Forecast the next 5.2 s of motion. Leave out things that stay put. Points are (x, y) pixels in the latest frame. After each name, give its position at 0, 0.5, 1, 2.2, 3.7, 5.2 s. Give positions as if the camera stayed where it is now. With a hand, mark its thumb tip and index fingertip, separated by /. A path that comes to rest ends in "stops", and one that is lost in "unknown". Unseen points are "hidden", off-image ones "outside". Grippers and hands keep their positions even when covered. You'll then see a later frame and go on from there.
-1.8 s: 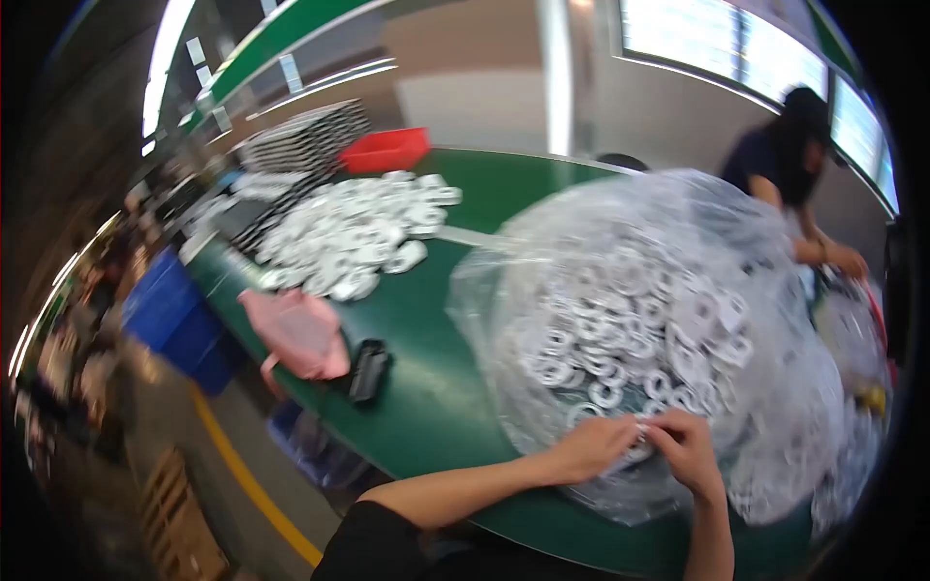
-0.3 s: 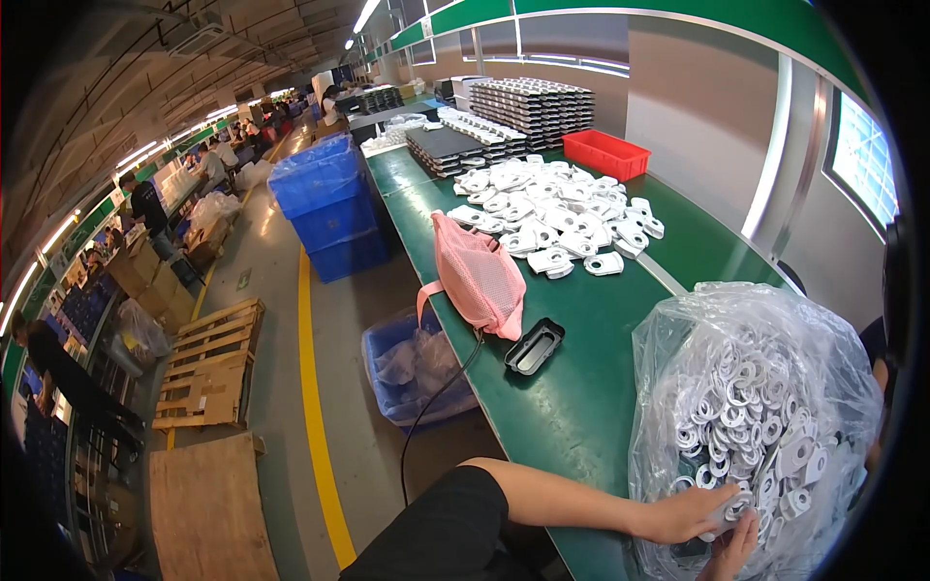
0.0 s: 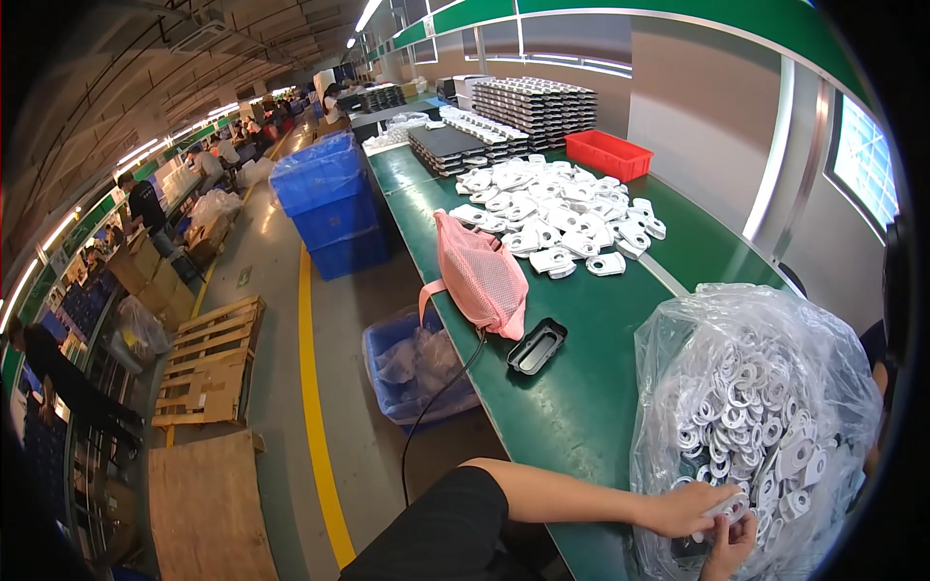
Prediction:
white plastic plate with round hole: (728, 508) (653, 257) (609, 288) hidden hidden hidden
white plastic plate with round hole: hidden hidden hidden hidden (707, 483) (692, 530)
thin white plastic ring: hidden hidden hidden hidden (705, 469) (705, 526)
left hand: (711, 524)/(738, 488) (657, 261)/(645, 249) (607, 291)/(606, 285) (705, 502)/(727, 482) (705, 473)/(709, 457) (694, 531)/(709, 519)
right hand: (725, 516)/(730, 510) (730, 518)/(736, 504) (723, 522)/(730, 507) (740, 521)/(755, 509) (745, 522)/(752, 507) (713, 524)/(718, 508)

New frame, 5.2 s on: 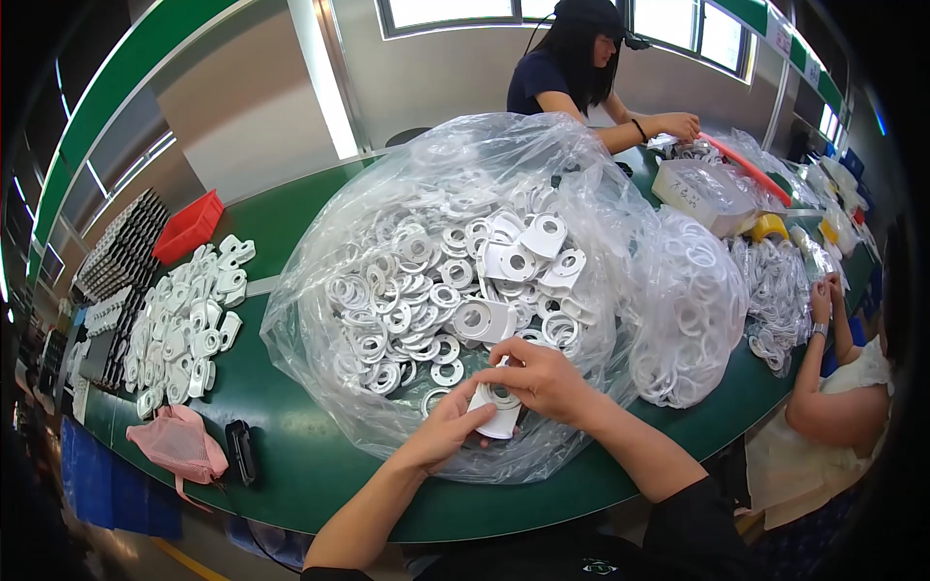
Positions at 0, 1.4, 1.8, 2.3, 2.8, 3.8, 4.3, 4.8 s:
white plastic plate with round hole: (496, 408) (489, 380) (493, 399) (482, 371) (468, 390) hidden hidden hidden
white plastic plate with round hole: (484, 321) (484, 321) (484, 321) (484, 321) (484, 321) (453, 319) (458, 387) (472, 383)
thin white plastic ring: (501, 392) (480, 366) (490, 397) (478, 358) (473, 374) hidden hidden hidden
left hand: (496, 408)/(502, 379) (473, 379)/(475, 371) (477, 385)/(482, 396) (484, 386)/(469, 360) (463, 399)/(465, 373) (440, 323)/(432, 320) (447, 369)/(458, 362) (481, 397)/(477, 363)
right hand: (506, 382)/(484, 378) (499, 356)/(489, 359) (494, 381)/(484, 378) (498, 357)/(496, 357) (493, 378)/(490, 367) (508, 371)/(511, 365) (499, 371)/(494, 354) (526, 344)/(524, 335)

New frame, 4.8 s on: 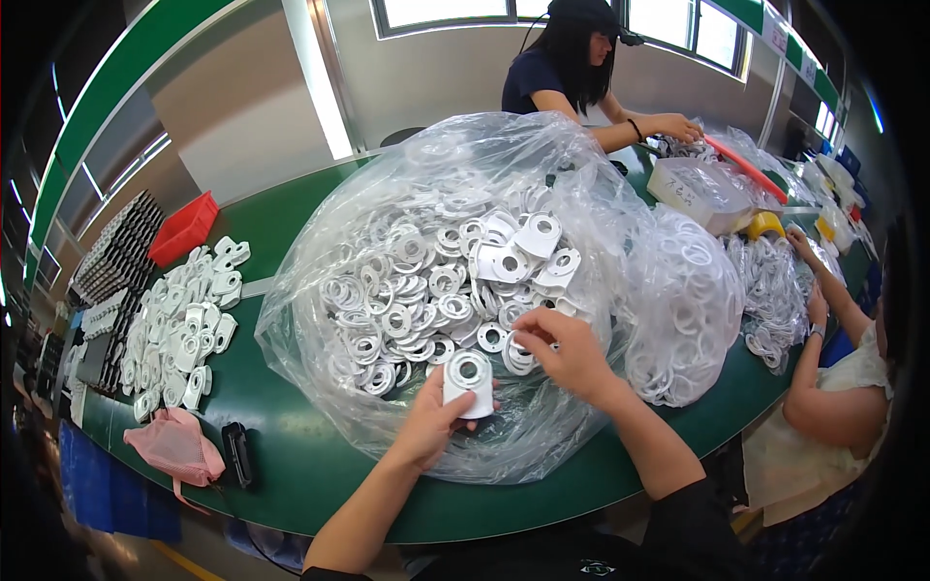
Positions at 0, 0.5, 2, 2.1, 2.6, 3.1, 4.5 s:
white plastic plate with round hole: (468, 383) (489, 410) (502, 391) (495, 397) (498, 401) (475, 377) hidden
white plastic plate with round hole: (557, 267) (557, 267) (557, 267) (557, 267) (557, 267) (557, 267) (531, 311)
left hand: (477, 398)/(473, 364) (491, 420)/(496, 379) (480, 385)/(495, 388) (482, 387)/(497, 396) (482, 396)/(484, 397) (474, 385)/(462, 363) (456, 392)/(448, 382)
right hand: (522, 344)/(520, 335) (497, 389)/(479, 381) (504, 368)/(496, 366) (502, 377)/(492, 374) (497, 384)/(493, 379) (492, 365)/(492, 364) (535, 333)/(540, 307)

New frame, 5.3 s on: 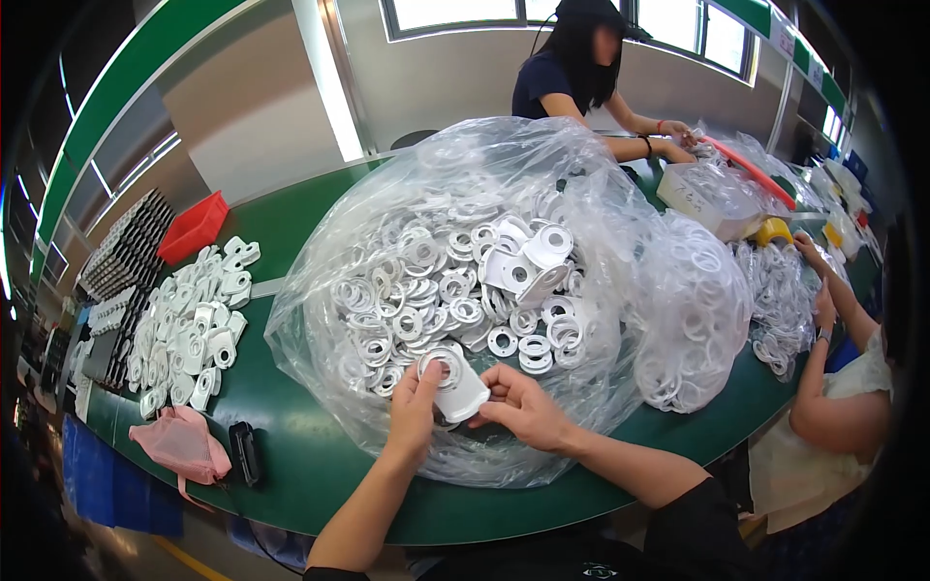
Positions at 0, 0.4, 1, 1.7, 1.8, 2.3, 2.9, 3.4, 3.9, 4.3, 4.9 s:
white plastic plate with round hole: (456, 386) (441, 375) (473, 391) (497, 420) (497, 421) (496, 424) (491, 406) (498, 414) (509, 408) (511, 428) (498, 387)
thin white plastic ring: (440, 369) (429, 361) (470, 377) (504, 404) (505, 405) (504, 409) (501, 395) (504, 401) (502, 409) (497, 422) (502, 375)
left hand: (436, 366)/(436, 357) (430, 367)/(442, 354) (485, 406)/(481, 372) (500, 429)/(508, 389) (499, 430)/(509, 390) (499, 419)/(507, 392) (501, 412)/(497, 383) (488, 399)/(483, 404) (487, 393)/(488, 396) (490, 398)/(481, 403) (495, 411)/(478, 372)
right hand: (478, 409)/(470, 390) (562, 339)/(571, 324) (567, 320)/(566, 313) (503, 397)/(491, 392) (507, 399)/(490, 395) (511, 402)/(486, 401) (504, 382)/(499, 377) (504, 378)/(499, 377) (505, 386)/(505, 384) (505, 403)/(507, 403) (497, 373)/(510, 376)

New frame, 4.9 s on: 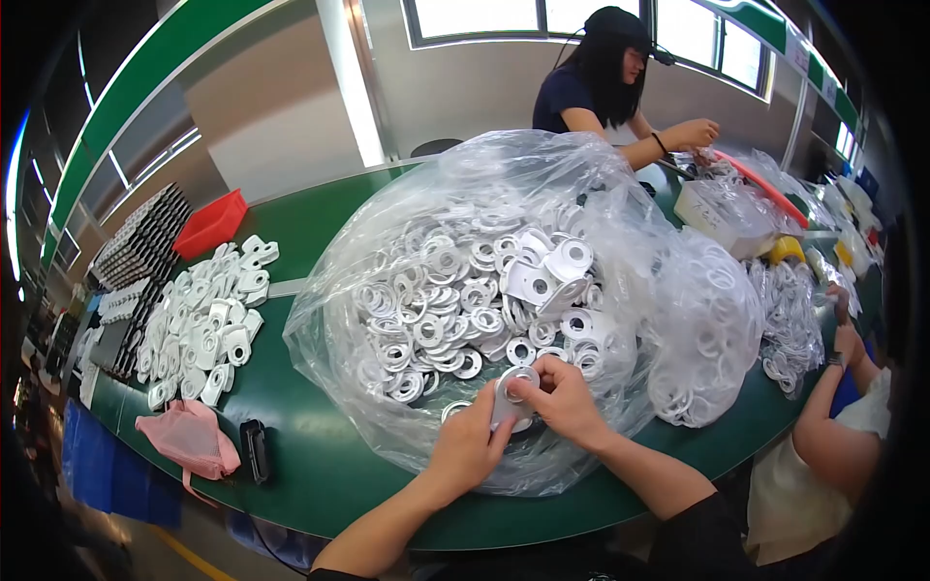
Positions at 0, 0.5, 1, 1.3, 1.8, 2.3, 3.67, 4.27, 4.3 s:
white plastic plate with round hole: (514, 397) (502, 396) (244, 323) hidden hidden hidden hidden hidden hidden
white plastic plate with round hole: (561, 296) (561, 296) (561, 296) (550, 310) (512, 407) (484, 407) (510, 421) (506, 407) (508, 408)
thin white plastic ring: (456, 415) (456, 415) (456, 415) (458, 419) (466, 382) (456, 382) (500, 396) (506, 392) (507, 392)
left hand: (510, 420)/(496, 381) (494, 415)/(488, 377) (294, 342)/(257, 332) (450, 415)/(443, 400) (455, 381)/(451, 383) (451, 379)/(461, 381) (505, 414)/(508, 390) (505, 421)/(506, 383) (505, 423)/(507, 383)
right hand: (514, 382)/(526, 386) (521, 378)/(519, 382) (582, 313)/(595, 270) (579, 315)/(581, 292) (523, 381)/(518, 376) (553, 366)/(558, 356) (522, 381)/(515, 382) (523, 386)/(512, 374) (522, 388)/(510, 374)

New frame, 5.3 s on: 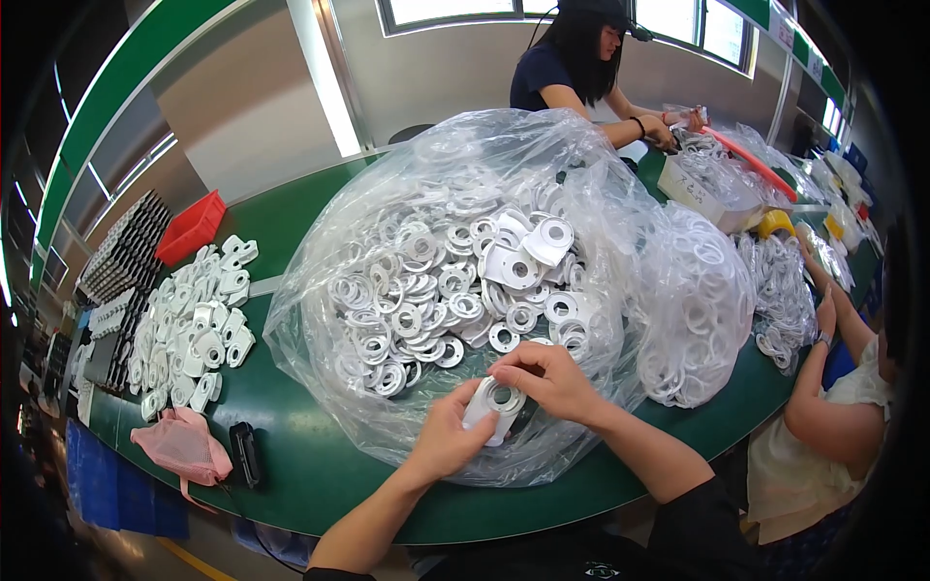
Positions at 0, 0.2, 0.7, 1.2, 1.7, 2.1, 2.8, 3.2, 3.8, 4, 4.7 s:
white plastic plate with round hole: (494, 410) (499, 414) (494, 385) (502, 409) (500, 410) (500, 388) hidden hidden hidden hidden hidden
white plastic plate with round hole: (567, 308) (567, 308) (567, 308) (567, 308) (567, 308) (567, 308) (549, 300) (539, 296) (476, 393) (469, 384) (471, 378)
thin white plastic ring: (503, 395) (506, 399) (484, 371) (499, 406) (490, 404) (506, 375) hidden hidden hidden hidden hidden
flat white plastic washer: (503, 395) (506, 399) (484, 371) (499, 406) (490, 404) (506, 375) hidden hidden hidden hidden hidden
left hand: (499, 413)/(499, 384) (497, 407)/(499, 388) (476, 388)/(483, 381) (485, 398)/(485, 405) (481, 392)/(480, 394) (498, 408)/(486, 366) (303, 337)/(291, 316) (417, 338)/(407, 325) (455, 366)/(450, 355) (445, 365)/(459, 358) (478, 383)/(475, 360)
right hand: (503, 373)/(496, 368) (503, 381)/(498, 381) (505, 364)/(493, 352) (499, 389)/(491, 384) (498, 381)/(493, 380) (496, 371)/(516, 370) (574, 313)/(572, 288) (562, 307)/(564, 294) (485, 386)/(484, 382) (500, 375)/(496, 368) (519, 349)/(520, 321)

